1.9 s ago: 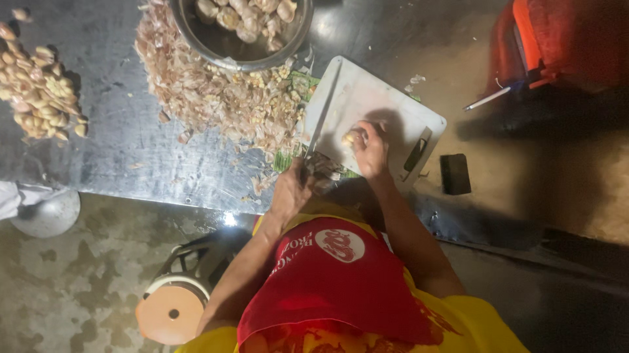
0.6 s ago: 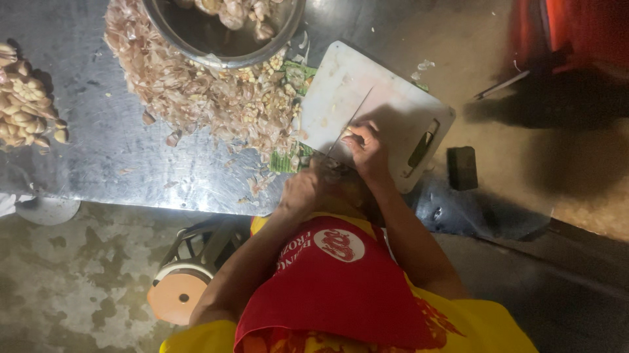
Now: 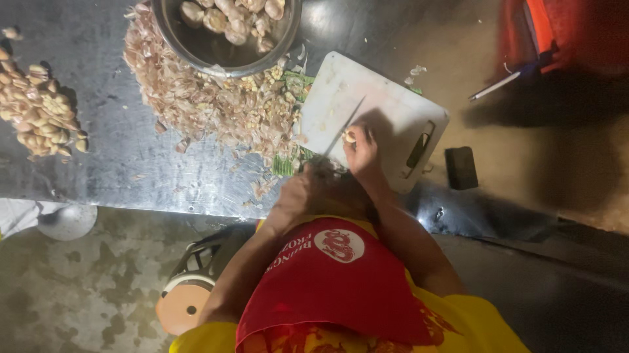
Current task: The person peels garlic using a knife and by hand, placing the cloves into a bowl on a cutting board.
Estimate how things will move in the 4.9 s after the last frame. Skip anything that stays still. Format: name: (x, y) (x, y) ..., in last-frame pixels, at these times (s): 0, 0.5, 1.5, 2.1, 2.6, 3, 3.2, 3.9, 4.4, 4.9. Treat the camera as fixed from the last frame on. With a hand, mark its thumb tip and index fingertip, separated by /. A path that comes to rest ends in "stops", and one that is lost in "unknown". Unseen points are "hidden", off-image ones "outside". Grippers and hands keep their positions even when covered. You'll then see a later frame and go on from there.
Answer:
long kitchen knife: (338, 137) (294, 139) (342, 139) (330, 135) (303, 125) (306, 126) (302, 115) (291, 147) stops
garlic bulb: (350, 137) (357, 131) (343, 156) (340, 164) (341, 165) (339, 173) (341, 168) (248, 170) hidden hidden
garlic bulb: hidden hidden hidden hidden hidden hidden hidden hidden (277, 12) (353, 120)
left hand: (306, 179)/(309, 167) (295, 183)/(299, 155) (332, 174)/(334, 159) (322, 166)/(328, 167) (307, 157)/(313, 157) (304, 160)/(287, 135) (295, 163)/(283, 135) (238, 159)/(250, 157) (72, 109)/(71, 110) (255, 167)/(254, 157)
right hand: (347, 140)/(349, 129) (351, 133)/(353, 123) (344, 165)/(339, 148) (332, 170)/(339, 134) (343, 168)/(334, 150) (335, 157)/(330, 164) (342, 155)/(340, 154) (297, 88)/(292, 73) (271, 10)/(262, 4) (363, 120)/(357, 107)

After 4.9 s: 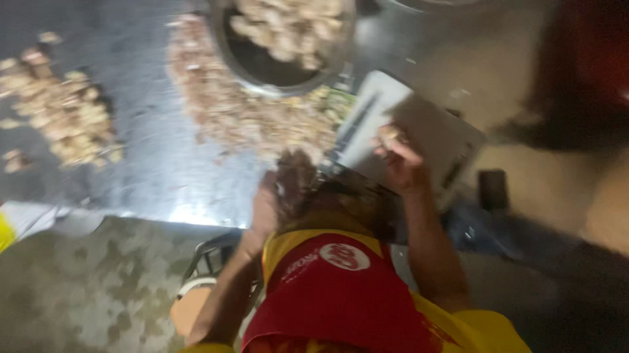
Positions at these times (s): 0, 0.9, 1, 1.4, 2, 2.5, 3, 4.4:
long kitchen knife: (346, 137) (368, 156) (383, 164) (367, 176) (380, 180) (389, 177) (396, 173) (384, 168)
garlic bulb: (386, 138) (390, 167) (392, 167) (396, 172) (394, 169) (391, 170) (388, 176) (396, 165)
left hand: (283, 177)/(281, 166) (346, 202)/(354, 182) (353, 205)/(363, 187) (349, 202)/(355, 193) (349, 214)/(344, 209) (346, 217)/(346, 212) (356, 217)/(355, 209) (345, 203)/(347, 192)
right hand: (397, 140)/(392, 126) (385, 176)/(394, 165) (385, 177)/(397, 169) (395, 179)/(405, 165) (394, 176)/(403, 165) (392, 180)/(402, 171) (389, 184)/(397, 178) (392, 171)/(403, 164)

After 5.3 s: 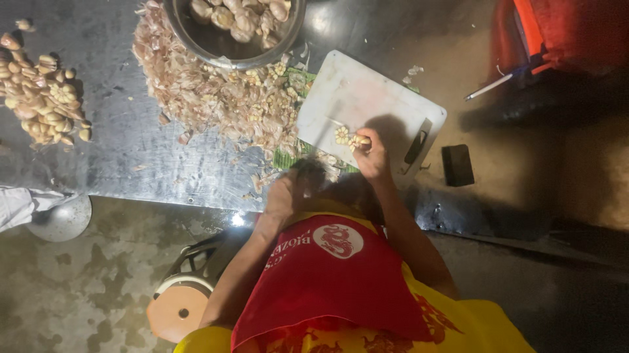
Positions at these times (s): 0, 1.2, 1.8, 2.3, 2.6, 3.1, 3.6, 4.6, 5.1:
long kitchen knife: (320, 137) (343, 142) (367, 154) (314, 135) (331, 151) (316, 136) (353, 138) (348, 144) (328, 144)
garlic bulb: (358, 141) (348, 162) (350, 164) (351, 166) (350, 162) (359, 157) (364, 154) (360, 157) (343, 153)
left hand: (294, 183)/(303, 168) (316, 171)/(319, 154) (344, 185)/(342, 159) (307, 155)/(312, 144) (320, 166)/(331, 161) (303, 151)/(314, 144) (333, 173)/(332, 157) (336, 167)/(339, 152) (321, 157)/(331, 146)
right hand: (356, 149)/(358, 133) (352, 166)/(348, 152) (347, 171)/(343, 159) (355, 175)/(345, 161) (344, 169)/(336, 155) (362, 145)/(353, 149) (361, 165)/(362, 143) (346, 165)/(356, 156) (352, 157)/(350, 150)

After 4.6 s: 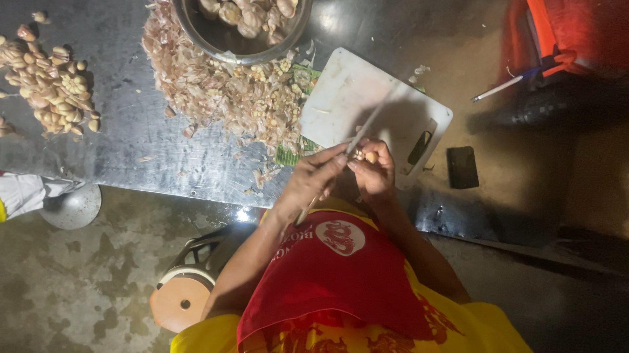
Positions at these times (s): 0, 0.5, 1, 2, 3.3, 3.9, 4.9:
long kitchen knife: (355, 142) (335, 141) (368, 138) (285, 139) (414, 155) (414, 152) (377, 137)
garlic bulb: (366, 155) (349, 150) (354, 146) (384, 143) (391, 149) (388, 151) (380, 144)
left hand: (342, 164)/(345, 150) (327, 153)/(337, 143) (347, 170)/(344, 143) (282, 144)/(287, 139) (378, 184)/(384, 167) (376, 183)/(380, 163) (368, 147)/(375, 137)
right hand: (352, 163)/(362, 154) (358, 154)/(356, 148) (361, 153)/(362, 134) (392, 135)/(389, 128) (406, 164)/(390, 145) (388, 151)/(382, 141) (375, 150)/(379, 131)

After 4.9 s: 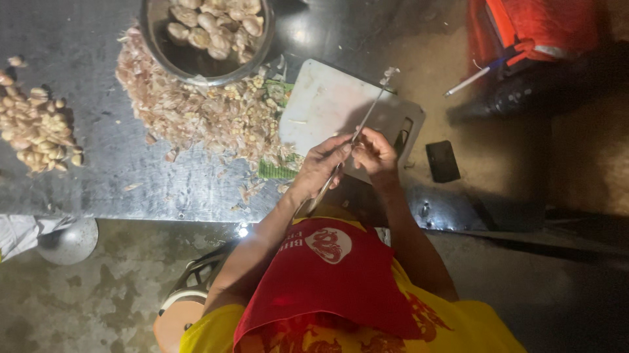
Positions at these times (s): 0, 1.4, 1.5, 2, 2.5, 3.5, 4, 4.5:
long kitchen knife: (354, 138) (267, 136) (260, 138) (309, 149) (346, 140) (335, 146) (307, 146) (295, 142)
garlic bulb: (360, 145) (374, 148) (375, 149) (355, 145) (344, 164) (340, 164) (349, 152) (356, 145)
left hand: (346, 149)/(353, 139) (266, 144)/(281, 138) (260, 148)/(268, 139) (307, 163)/(307, 148) (329, 171)/(332, 152) (322, 168)/(329, 155) (303, 156)/(314, 152) (290, 160)/(290, 144)
right hand: (356, 151)/(357, 132) (374, 144)/(370, 137) (376, 146)/(372, 138) (362, 138)/(353, 136) (349, 153)/(340, 153) (345, 152)/(333, 153) (357, 137)/(346, 140) (359, 156)/(355, 142)

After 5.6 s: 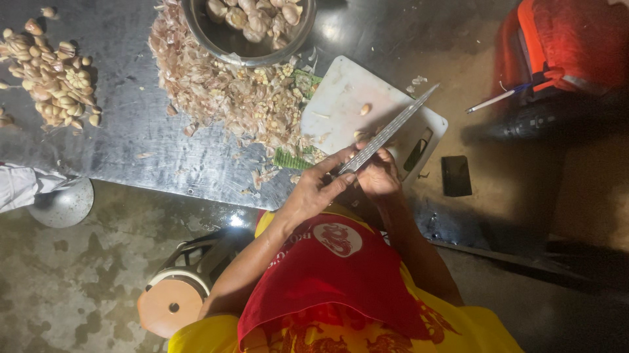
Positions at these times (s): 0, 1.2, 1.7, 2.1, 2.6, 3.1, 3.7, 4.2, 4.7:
long kitchen knife: (375, 144) (332, 130) (331, 130) (338, 136) (377, 143) (367, 142) (298, 147) (314, 142) (364, 145)
left hand: (352, 180)/(350, 152) (325, 154)/(321, 140) (325, 156)/(320, 132) (331, 161)/(328, 143) (353, 179)/(349, 152) (346, 174)/(348, 156) (296, 156)/(297, 147) (313, 169)/(303, 146) (341, 181)/(342, 159)
right hand: (365, 159)/(360, 147) (369, 155)/(367, 130) (362, 153)/(364, 145) (365, 150)/(373, 136) (362, 157)/(354, 159) (359, 157)/(354, 145) (367, 174)/(365, 172) (359, 183)/(356, 179) (352, 168)/(354, 158)

